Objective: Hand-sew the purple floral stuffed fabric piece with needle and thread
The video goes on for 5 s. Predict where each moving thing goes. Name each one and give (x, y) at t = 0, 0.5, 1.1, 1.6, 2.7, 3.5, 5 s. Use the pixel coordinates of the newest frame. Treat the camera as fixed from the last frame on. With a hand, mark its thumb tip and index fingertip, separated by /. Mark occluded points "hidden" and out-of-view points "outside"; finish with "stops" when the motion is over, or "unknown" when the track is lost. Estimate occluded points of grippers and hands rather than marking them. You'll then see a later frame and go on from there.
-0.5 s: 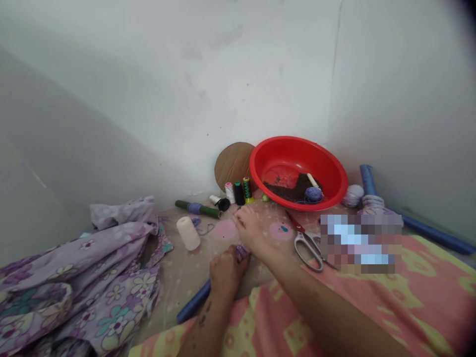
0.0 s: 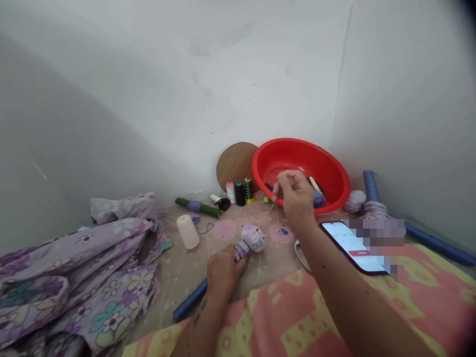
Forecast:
blue rod with purple floral stuffed fabric head: (239, 252) (239, 253) (238, 251) (239, 252) (237, 251) (233, 245) (229, 246)
sewing needle with thread: (276, 196) (242, 241) (260, 218) (252, 223) (274, 206) (253, 222) (237, 246)
left hand: (245, 254)/(234, 255) (244, 253)/(233, 253) (246, 254)/(233, 253) (246, 255)/(234, 252) (244, 256)/(235, 248) (236, 252)/(228, 242) (235, 249)/(226, 248)
right hand: (281, 180)/(278, 183) (244, 241)/(243, 245) (264, 218)/(261, 216) (252, 228)/(251, 234) (279, 207)/(277, 210) (257, 223)/(252, 225) (244, 251)/(236, 245)

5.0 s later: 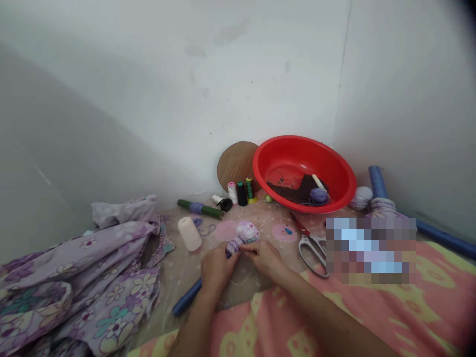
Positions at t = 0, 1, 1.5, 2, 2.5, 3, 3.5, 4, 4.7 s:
sewing needle with thread: (240, 247) (240, 249) (240, 248) (240, 245) (246, 249) (246, 252) (243, 257) (243, 240) (236, 233)
right hand: (247, 252)/(239, 246) (246, 253)/(243, 254) (245, 252)/(242, 252) (245, 259)/(239, 245) (250, 258)/(250, 255) (254, 261)/(252, 264) (248, 272)/(246, 272) (246, 243)/(245, 242) (238, 247)/(235, 244)

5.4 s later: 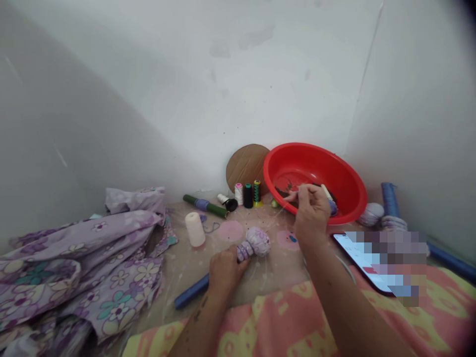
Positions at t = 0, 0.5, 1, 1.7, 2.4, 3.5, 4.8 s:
blue rod with purple floral stuffed fabric head: (242, 252) (242, 251) (241, 251) (240, 252) (240, 252) (237, 248) (235, 246)
sewing needle with thread: (296, 191) (247, 238) (280, 208) (262, 224) (246, 239) (265, 230) (244, 248)
right hand: (303, 189)/(301, 190) (252, 239)/(247, 234) (285, 211)/(281, 213) unknown

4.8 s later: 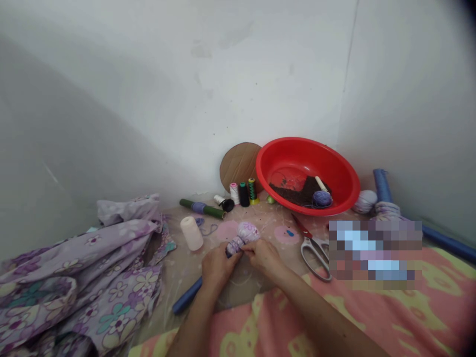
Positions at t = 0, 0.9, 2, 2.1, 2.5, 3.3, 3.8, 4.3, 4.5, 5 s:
sewing needle with thread: (242, 248) (241, 249) (240, 247) (242, 246) (241, 241) (237, 236) (264, 219) (270, 212) (247, 241) (255, 226)
left hand: (239, 252)/(230, 250) (239, 253)/(231, 249) (237, 258)/(234, 248) (238, 257)/(233, 248) (238, 256)/(233, 247) (238, 259)/(234, 251) (244, 257)/(237, 247) (250, 261)/(236, 247) stops
right hand: (247, 253)/(241, 252) (245, 252)/(242, 255) (245, 256)/(239, 245) (248, 251)/(243, 245) (245, 246)/(242, 244) (239, 244)/(237, 247) (268, 214)/(267, 216) (275, 216)/(273, 215) (249, 240)/(249, 242) (259, 227)/(258, 231)

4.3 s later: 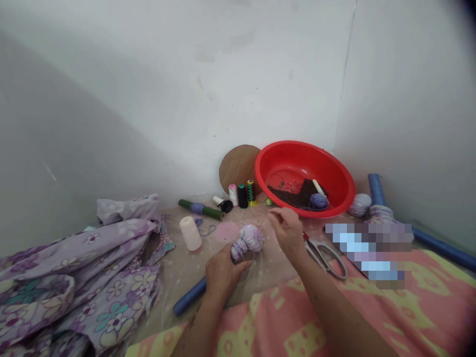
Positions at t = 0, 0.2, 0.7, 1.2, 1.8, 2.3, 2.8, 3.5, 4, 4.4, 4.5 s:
sewing needle with thread: (268, 213) (245, 241) (253, 227) (274, 210) (246, 241) (256, 225) (278, 211) (257, 222) (240, 247) stops
left hand: (248, 262)/(234, 248) (248, 262)/(235, 248) (250, 263)/(234, 247) (251, 264)/(234, 246) (254, 265)/(236, 248) (246, 256)/(235, 247) (243, 257)/(234, 246) (241, 254)/(233, 246) (236, 253)/(228, 244) stops
right hand: (273, 217)/(271, 216) (247, 241)/(248, 242) (257, 228)/(256, 231) (278, 217)/(275, 211) (248, 240)/(248, 246) (261, 227)/(260, 231) (283, 213)/(282, 217) (262, 225)/(255, 222) (243, 250)/(238, 251) stops

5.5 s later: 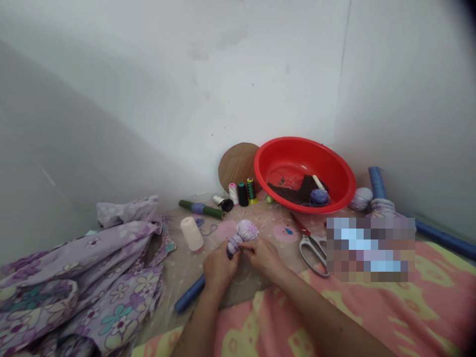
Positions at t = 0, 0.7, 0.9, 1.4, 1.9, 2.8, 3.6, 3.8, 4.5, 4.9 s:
blue rod with purple floral stuffed fabric head: (233, 245) (233, 246) (233, 246) (235, 247) (237, 251) (236, 247) (238, 251) stops
sewing needle with thread: (240, 246) (241, 247) (241, 247) (241, 246) (243, 246) (244, 246) (244, 238) (242, 238) (261, 220) (300, 199)
left hand: (238, 250)/(229, 243) (237, 252)/(230, 244) (237, 253)/(231, 245) (239, 254)/(234, 246) (240, 257)/(237, 244) (237, 251)/(234, 242) (245, 252)/(234, 250) (240, 254)/(236, 249) (247, 256)/(239, 252) (247, 255)/(238, 251)
right hand: (248, 251)/(238, 246) (246, 251)/(242, 251) (245, 250)/(242, 251) (245, 251)/(243, 249) (247, 254)/(242, 244) (248, 250)/(244, 251) (249, 244)/(244, 240) (244, 248)/(241, 248) (261, 216)/(260, 219) (303, 203)/(301, 198)

